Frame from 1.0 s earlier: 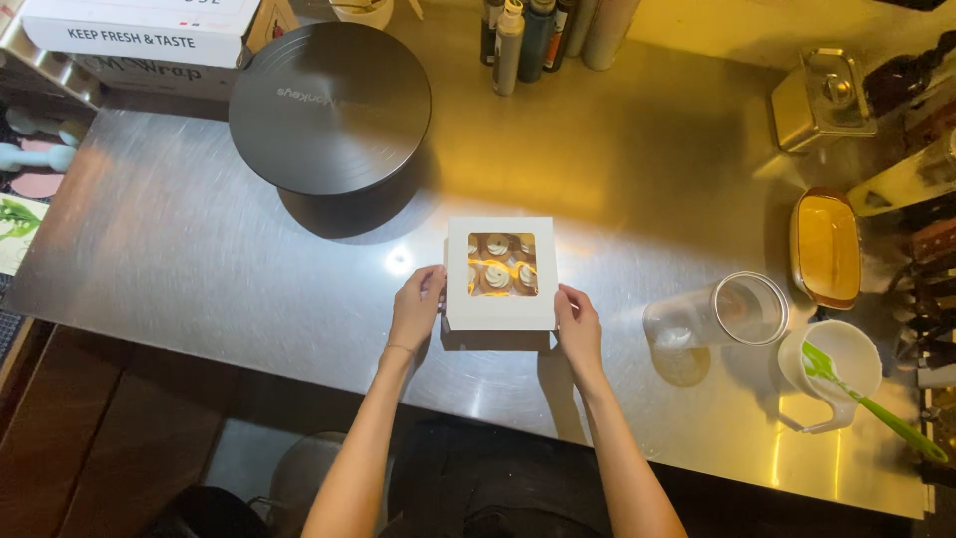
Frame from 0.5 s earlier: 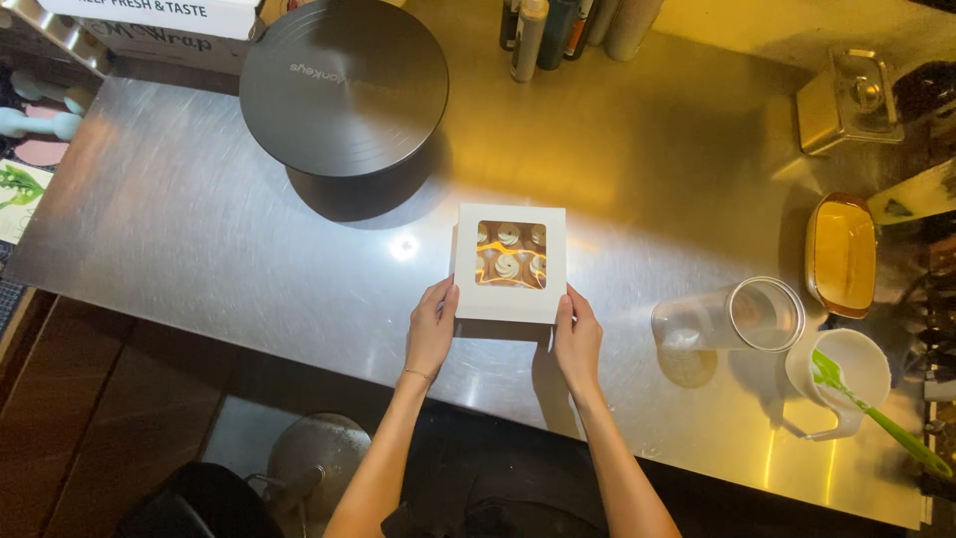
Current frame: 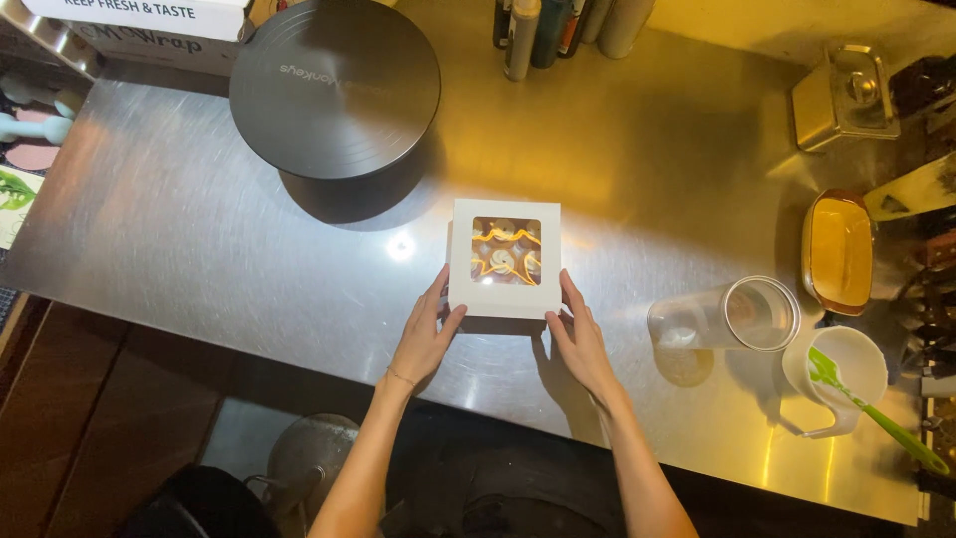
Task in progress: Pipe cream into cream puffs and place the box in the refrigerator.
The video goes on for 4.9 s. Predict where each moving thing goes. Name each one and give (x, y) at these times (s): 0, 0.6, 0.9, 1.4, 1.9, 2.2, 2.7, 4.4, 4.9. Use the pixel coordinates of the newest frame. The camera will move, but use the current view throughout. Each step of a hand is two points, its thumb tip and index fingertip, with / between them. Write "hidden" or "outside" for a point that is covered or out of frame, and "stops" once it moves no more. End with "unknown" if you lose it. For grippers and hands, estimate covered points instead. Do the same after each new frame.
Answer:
white windowed box of cream puffs: (505, 260) (505, 257) (509, 259) (506, 254) (505, 257) (512, 267) (517, 430) (479, 493) (485, 402)
left hand: (461, 306)/(442, 264) (462, 305)/(457, 271) (505, 328)/(500, 290) (503, 309)/(504, 296) (503, 316)/(502, 299) (469, 305)/(451, 286) (454, 464)/(449, 439) unknown
right hand: (550, 311)/(565, 271) (548, 310)/(551, 275) (552, 311)/(553, 279) (550, 308)/(555, 278) (550, 314)/(558, 282) (559, 296)/(553, 290) (563, 481)/(565, 463) (519, 535)/(506, 512) (507, 418)/(506, 401)

